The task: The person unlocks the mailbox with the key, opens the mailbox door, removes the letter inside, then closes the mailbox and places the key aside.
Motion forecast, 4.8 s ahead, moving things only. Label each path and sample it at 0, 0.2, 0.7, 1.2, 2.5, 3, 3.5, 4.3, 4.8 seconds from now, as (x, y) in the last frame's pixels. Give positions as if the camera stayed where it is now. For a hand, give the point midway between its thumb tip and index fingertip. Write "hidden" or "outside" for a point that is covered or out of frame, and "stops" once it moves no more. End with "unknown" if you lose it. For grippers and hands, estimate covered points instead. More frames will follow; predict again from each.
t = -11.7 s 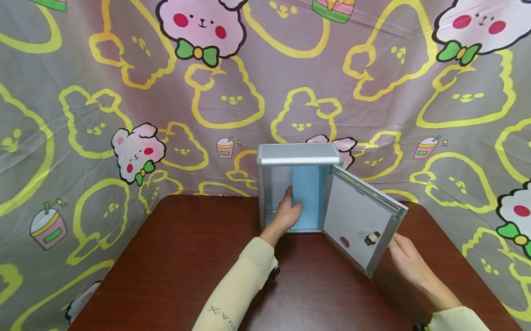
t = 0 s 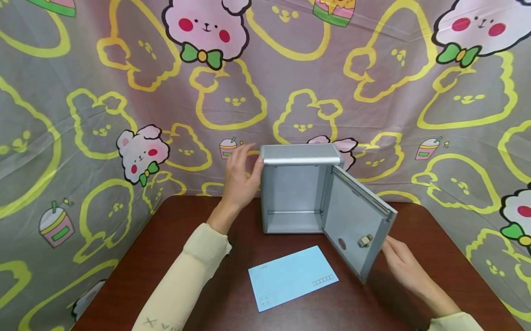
silver-framed mailbox door: (357, 222) (356, 222) (352, 223) (348, 223) (338, 221) (338, 220) (336, 221) (332, 221) (328, 221)
small black-headed key: hidden hidden hidden hidden (350, 243) (350, 243) (347, 242) (341, 243) (335, 242)
left hand: (259, 151) (265, 148) (272, 144) (276, 144) (270, 144) stops
right hand: (373, 235) (371, 235) (366, 236) (362, 236) (349, 241) (348, 241) (346, 242) (341, 246) (335, 245)

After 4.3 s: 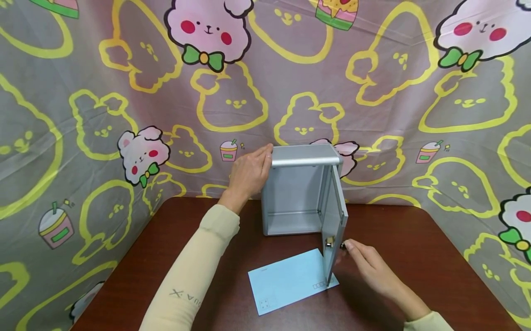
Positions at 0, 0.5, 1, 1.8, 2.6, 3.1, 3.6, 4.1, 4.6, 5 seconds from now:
silver-framed mailbox door: (334, 224) (330, 224) (327, 224) (325, 224) (321, 223) (317, 220) (315, 219) (312, 218) stops
small black-headed key: (344, 246) (337, 246) (333, 246) (329, 244) (322, 243) (317, 241) (312, 240) (307, 238) (304, 236) (301, 235)
right hand: (343, 250) (337, 249) (334, 250) (329, 250) (322, 248) (317, 247) (312, 246) (307, 245) (304, 244) (302, 243)

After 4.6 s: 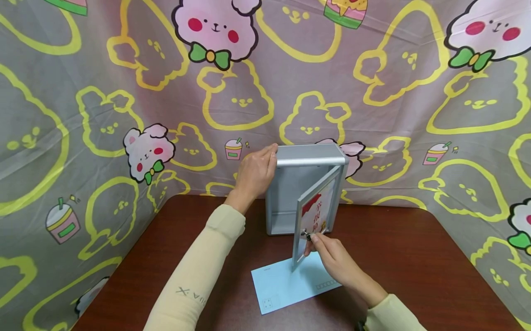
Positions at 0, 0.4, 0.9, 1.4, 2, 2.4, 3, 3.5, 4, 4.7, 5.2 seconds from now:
silver-framed mailbox door: (315, 218) (314, 217) (312, 216) (311, 215) (311, 215) (311, 215) (310, 214) (308, 211) (307, 210) stops
small black-headed key: (309, 236) (305, 235) (303, 234) (301, 231) (300, 231) (299, 229) (297, 229) (295, 226) (292, 223) (288, 219) (287, 217)
right hand: (309, 244) (307, 244) (303, 242) (302, 240) (300, 239) (299, 235) (296, 234) (293, 231) (291, 230) (288, 226) (286, 224)

